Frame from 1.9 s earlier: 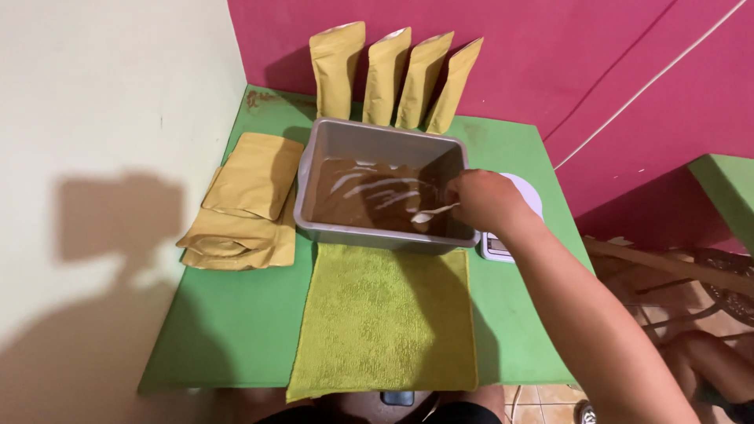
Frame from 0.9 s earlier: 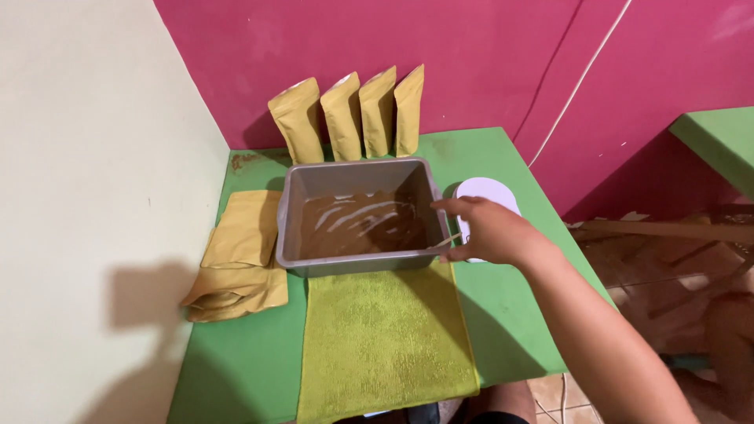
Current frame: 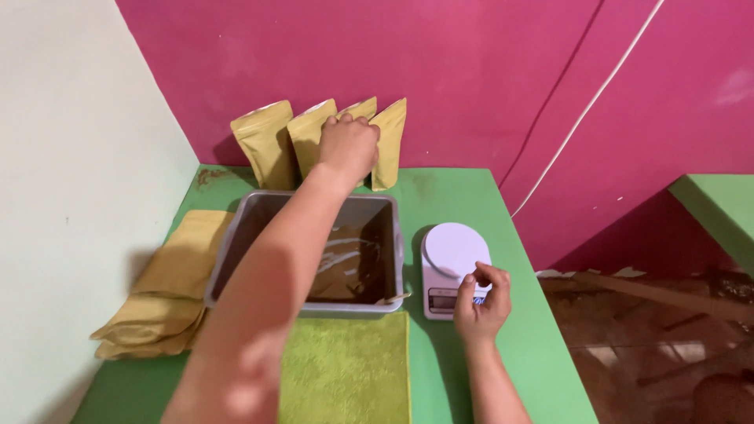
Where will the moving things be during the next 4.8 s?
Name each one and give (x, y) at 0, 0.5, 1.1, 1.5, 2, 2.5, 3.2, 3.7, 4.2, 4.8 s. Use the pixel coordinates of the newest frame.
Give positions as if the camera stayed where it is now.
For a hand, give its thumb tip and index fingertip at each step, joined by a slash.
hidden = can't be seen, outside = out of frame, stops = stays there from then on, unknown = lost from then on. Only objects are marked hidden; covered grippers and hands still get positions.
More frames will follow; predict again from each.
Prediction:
yellow kraft paper pouch: (388, 145) (388, 145) (392, 146) (397, 129) (326, 187) (265, 245) (328, 273) (324, 255) (377, 209) (314, 220)
left hand: (367, 145)/(368, 143) (373, 121)/(376, 124) (386, 120)/(383, 120) (390, 83)/(395, 90) (341, 106)/(316, 94) (256, 140)/(243, 146) (278, 206)/(280, 198) (267, 187)/(269, 184) (275, 227)/(274, 209) (242, 352)/(241, 347)
right hand: (473, 275)/(478, 266) (463, 276)/(467, 265) (459, 276)/(462, 264) (462, 275)/(469, 261) (269, 247)/(378, 150) (234, 268)/(292, 186) (306, 295)/(317, 239) (350, 315)/(341, 260) (422, 219)/(442, 193) (321, 204)/(318, 151)

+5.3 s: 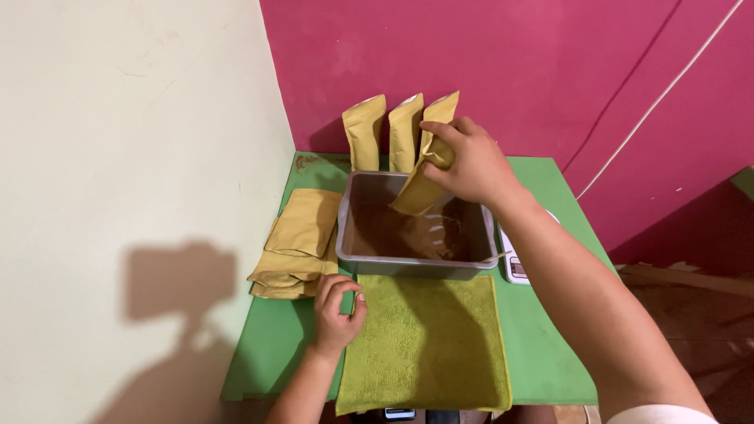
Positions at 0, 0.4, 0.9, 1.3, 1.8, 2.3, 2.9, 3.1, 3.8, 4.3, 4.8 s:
yellow kraft paper pouch: (424, 179) (426, 174) (462, 184) (459, 174) (461, 181) (470, 186) (471, 191) (479, 193) (479, 205) (452, 214) (451, 213)
left hand: (359, 291)/(361, 288) (360, 291)/(362, 290) (362, 293)/(362, 292) (364, 293)/(362, 291) (363, 292)/(362, 292) (363, 292)/(362, 290) (370, 294)/(370, 291) (394, 281)/(394, 278) (461, 203)/(466, 198) (429, 219)/(423, 209) (431, 206)/(437, 200)
right hand: (425, 172)/(424, 130) (431, 165)/(433, 121) (476, 155)/(482, 127) (489, 151)/(500, 129) (492, 155)/(502, 134) (490, 154)/(501, 132) (491, 174)/(509, 143) (494, 180)/(517, 142) (467, 219)/(496, 196) (467, 216)/(482, 213) (470, 205)/(474, 210)

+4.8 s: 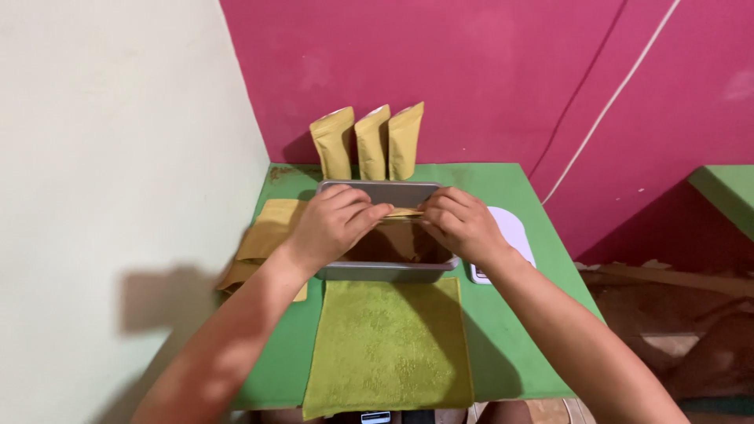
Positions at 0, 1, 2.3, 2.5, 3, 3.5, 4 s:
yellow kraft paper pouch: (403, 219) (405, 232) (381, 246) (367, 236) (267, 178) (289, 228) (272, 226)
left hand: (383, 213)/(388, 207) (392, 259)/(396, 255) (365, 249)/(364, 252) (341, 222)/(335, 217) (245, 181)/(220, 148) (296, 211)/(283, 209) (269, 263)/(277, 249)
right hand: (422, 211)/(425, 216) (428, 237)/(416, 229) (401, 236)/(401, 231) (399, 239)/(401, 239) (367, 243)/(357, 221) (483, 327)/(481, 320) (488, 329)/(490, 322)

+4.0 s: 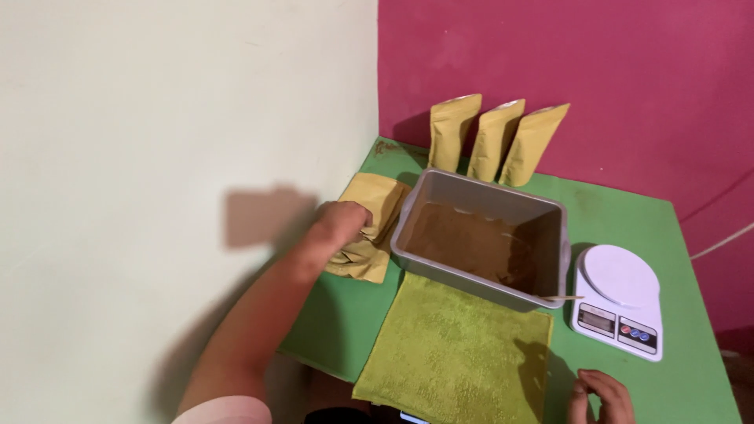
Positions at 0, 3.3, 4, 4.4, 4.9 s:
yellow kraft paper pouch: (370, 203) (345, 225) stops
yellow kraft paper pouch: (531, 145) (613, 142) (599, 303) (560, 331) (535, 324)
left hand: (358, 237)/(368, 226) (631, 89)/(626, 93) (646, 274)/(637, 269) (540, 270)/(562, 273) (516, 325)/(514, 229)
right hand: (576, 387)/(580, 380) (612, 413)/(623, 398) (549, 299)/(707, 259) (543, 340)/(637, 255) (538, 330)/(613, 258)

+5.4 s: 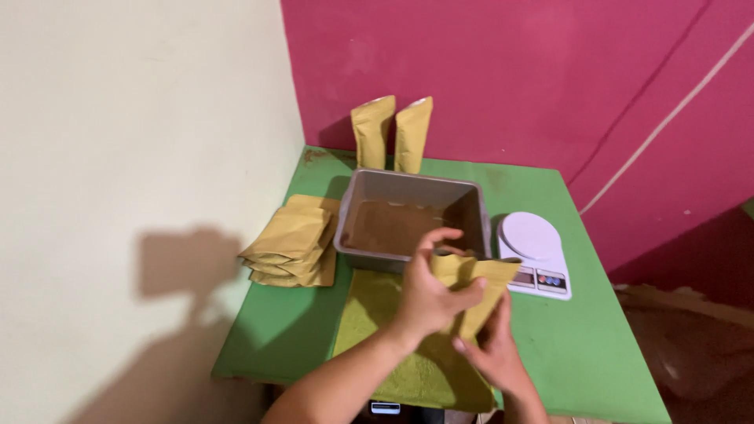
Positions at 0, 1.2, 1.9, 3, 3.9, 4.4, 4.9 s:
yellow kraft paper pouch: (475, 297) (503, 191) (495, 184) (471, 178) (486, 195) (467, 205) (452, 213)
left hand: (486, 288)/(461, 237) (376, 330)/(369, 297) (377, 332)/(371, 302) (376, 332)/(371, 306) (475, 229)/(483, 211) (438, 215)/(440, 201) (442, 206)/(434, 202)
right hand: (456, 339)/(494, 276) (524, 187)/(574, 169) (506, 180)/(553, 155) (477, 180)/(523, 140) (460, 221)/(503, 187) (483, 212)/(492, 206) (472, 210)/(473, 197)

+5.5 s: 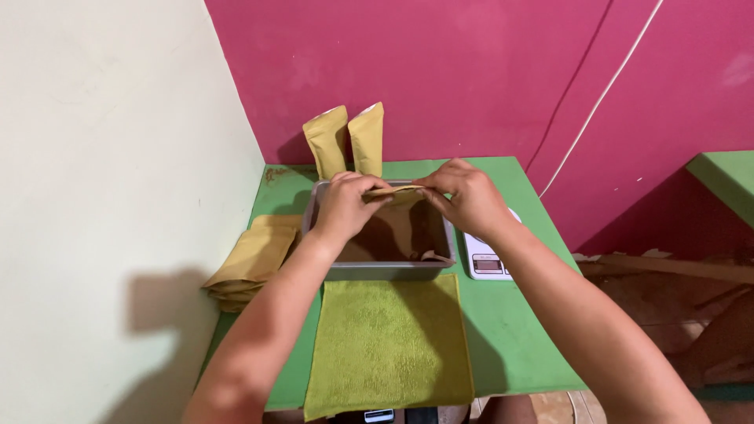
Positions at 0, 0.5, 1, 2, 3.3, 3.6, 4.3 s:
yellow kraft paper pouch: (398, 198) (406, 197) (415, 206) (422, 206) (393, 254) (392, 286) (344, 216)
left hand: (395, 204)/(385, 186) (382, 217)/(384, 196) (368, 219)/(352, 163) (366, 248)/(358, 219) (368, 229)/(365, 222) (372, 236)/(367, 236) (325, 243)/(306, 202)
right hand: (422, 190)/(418, 185) (445, 186)/(440, 179) (465, 195)/(462, 189) (474, 203)/(473, 194) (405, 247)/(407, 240) (399, 251)/(400, 248) (394, 279)/(405, 238)

